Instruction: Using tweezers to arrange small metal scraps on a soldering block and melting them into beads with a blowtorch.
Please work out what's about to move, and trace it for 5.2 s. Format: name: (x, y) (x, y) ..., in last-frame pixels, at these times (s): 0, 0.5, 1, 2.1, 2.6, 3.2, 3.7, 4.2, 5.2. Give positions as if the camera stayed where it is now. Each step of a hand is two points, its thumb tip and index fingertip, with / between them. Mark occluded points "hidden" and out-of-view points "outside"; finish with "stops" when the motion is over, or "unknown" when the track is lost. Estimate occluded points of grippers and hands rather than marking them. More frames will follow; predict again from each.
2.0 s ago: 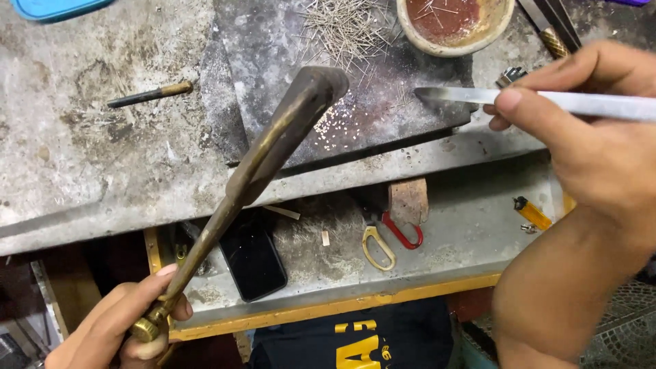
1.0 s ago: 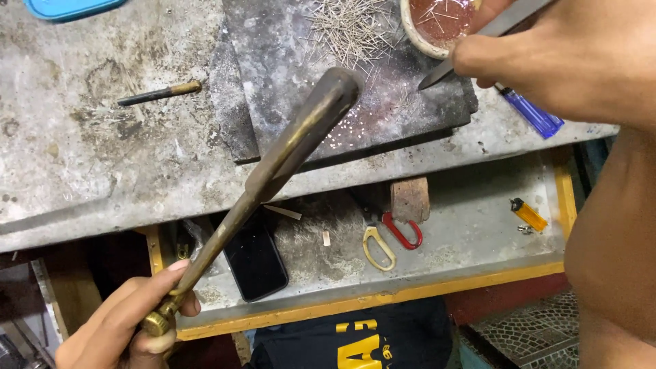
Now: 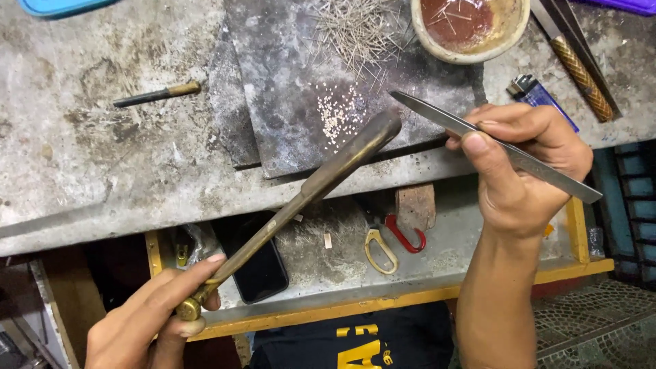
brass blowtorch: (305, 198) (305, 191) (307, 191) (306, 190) (266, 190) (236, 191) (236, 195) (235, 194) (281, 206)
long steel tweezers: (494, 145) (494, 144) (500, 142) (491, 147) (530, 118) (566, 127) (542, 123) (538, 124) (502, 146)
left hand: (181, 314)/(218, 255) (187, 303)/(221, 250) (187, 290)/(225, 249) (189, 293)/(222, 252) (163, 324)/(196, 267) (164, 345)/(177, 265) (166, 350)/(178, 268) (165, 346)/(176, 266) (150, 346)/(207, 277)
right hand: (469, 134)/(489, 135) (476, 133)/(492, 137) (484, 129)/(502, 136) (468, 134)/(487, 137) (530, 105)/(540, 115) (532, 115)/(556, 118) (510, 112)/(528, 118) (505, 113)/(523, 119) (483, 131)/(500, 137)

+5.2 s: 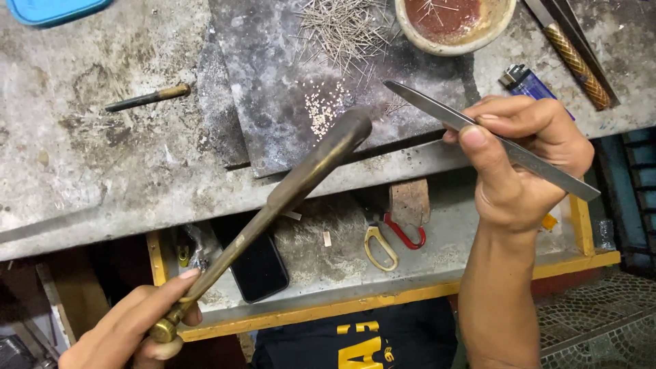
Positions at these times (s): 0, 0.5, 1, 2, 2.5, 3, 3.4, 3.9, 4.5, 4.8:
brass blowtorch: (275, 205) (281, 191) (281, 186) (285, 184) (285, 185) (278, 186) (220, 189) (216, 190) (212, 190) (265, 185)
long steel tweezers: (490, 138) (472, 133) (470, 133) (470, 134) (466, 136) (472, 133) (581, 59) (524, 111) (549, 72) (511, 113)
left hand: (148, 345)/(202, 277) (167, 309)/(199, 255) (169, 305)/(200, 248) (175, 295)/(201, 248) (175, 297)/(202, 247) (172, 289)/(202, 252) (156, 343)/(165, 266) (155, 345)/(166, 266) (150, 333)/(173, 276) (157, 316)/(193, 261)
right hand: (470, 124)/(488, 130) (450, 116)/(470, 126) (449, 116)/(468, 126) (449, 118)/(468, 129) (443, 118)/(461, 128) (453, 117)/(470, 125) (554, 32)/(579, 43) (492, 100)/(516, 112) (487, 68)/(527, 77) (487, 98)/(501, 104)

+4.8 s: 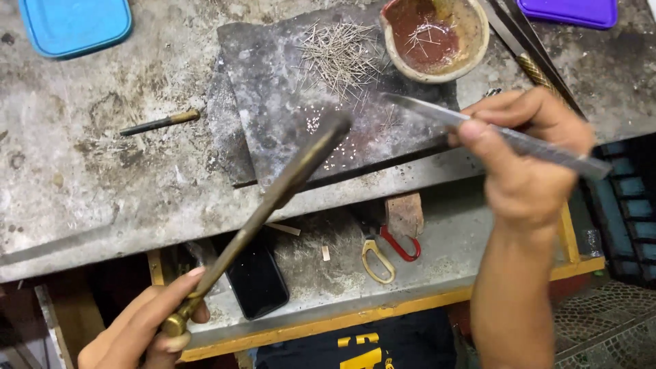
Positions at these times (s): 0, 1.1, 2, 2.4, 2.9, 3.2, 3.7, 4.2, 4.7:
brass blowtorch: (271, 200) (291, 193) (288, 190) (269, 192) (229, 198) (230, 198) (228, 201) (236, 205) (276, 228)
long steel tweezers: (492, 132) (461, 146) (457, 144) (474, 137) (557, 92) (518, 129) (513, 116) (533, 57) (468, 161)
left hand: (169, 328)/(204, 273) (195, 308)/(218, 255) (194, 304)/(217, 254) (177, 300)/(206, 261) (161, 331)/(171, 270) (164, 341)/(172, 274) (162, 334)/(172, 275) (167, 350)/(180, 279) (168, 362)/(208, 292)
right hand: (470, 120)/(483, 124) (441, 132)/(458, 137) (434, 131)/(453, 135) (464, 124)/(473, 137) (535, 73)/(560, 84) (488, 123)/(507, 125) (478, 112)/(493, 118) (462, 79)/(485, 80) (448, 154)/(467, 155)

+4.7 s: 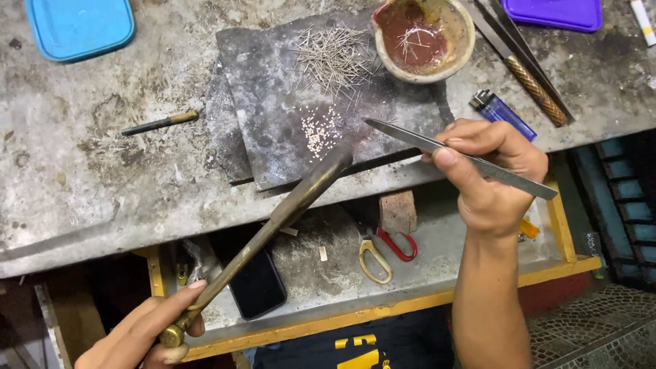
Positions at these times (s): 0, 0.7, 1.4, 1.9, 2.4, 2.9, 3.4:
brass blowtorch: (274, 225) (278, 228) (280, 224) (279, 225) (280, 222) (272, 221) (245, 215)
long steel tweezers: (457, 157) (452, 163) (454, 165) (452, 166) (449, 165) (455, 163) (509, 75)
left hand: (167, 356)/(207, 286) (174, 354)/(211, 284) (172, 326)/(210, 283) (178, 326)/(210, 284) (178, 329)/(210, 280) (172, 350)/(205, 285) (165, 346)/(180, 286)
right hand: (438, 150)/(456, 150) (432, 158)/(450, 158) (433, 159)/(450, 157) (431, 160)/(450, 160) (429, 159)/(446, 160) (437, 156)/(452, 156) (489, 55)/(504, 68)

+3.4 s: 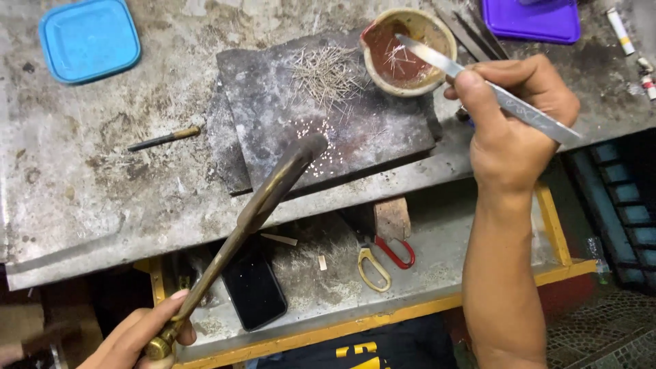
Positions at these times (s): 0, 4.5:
brass blowtorch: (245, 225) (271, 213)
long steel tweezers: (485, 87) (497, 156)
left hand: (167, 355)/(182, 296) (210, 316)/(219, 268)
right hand: (466, 70)/(480, 81) (486, 148)/(510, 156)

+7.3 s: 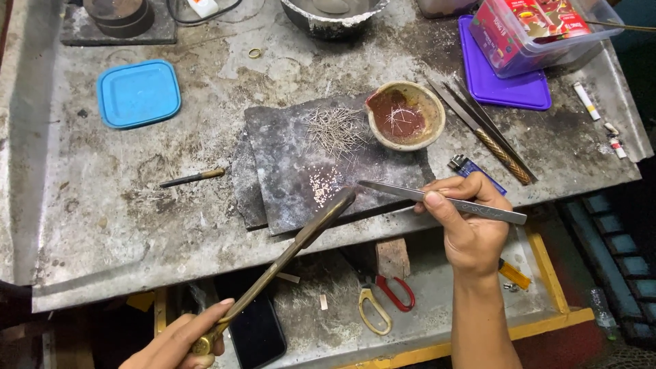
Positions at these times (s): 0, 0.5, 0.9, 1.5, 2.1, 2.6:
brass blowtorch: (289, 252) (287, 252) (287, 253) (270, 255) (245, 251) (240, 246)
long steel tweezers: (441, 200) (437, 201) (438, 201) (444, 197) (487, 147) (512, 172)
left hand: (200, 363)/(228, 301) (200, 363)/(226, 302) (200, 361)/(227, 301) outside/(214, 308) outside/(195, 313) (180, 362)/(192, 309)
right hand: (430, 195)/(447, 203) (426, 196)/(442, 203) (427, 195)/(444, 202) (436, 191)/(453, 198) (475, 132)/(497, 149) (504, 166)/(523, 174)

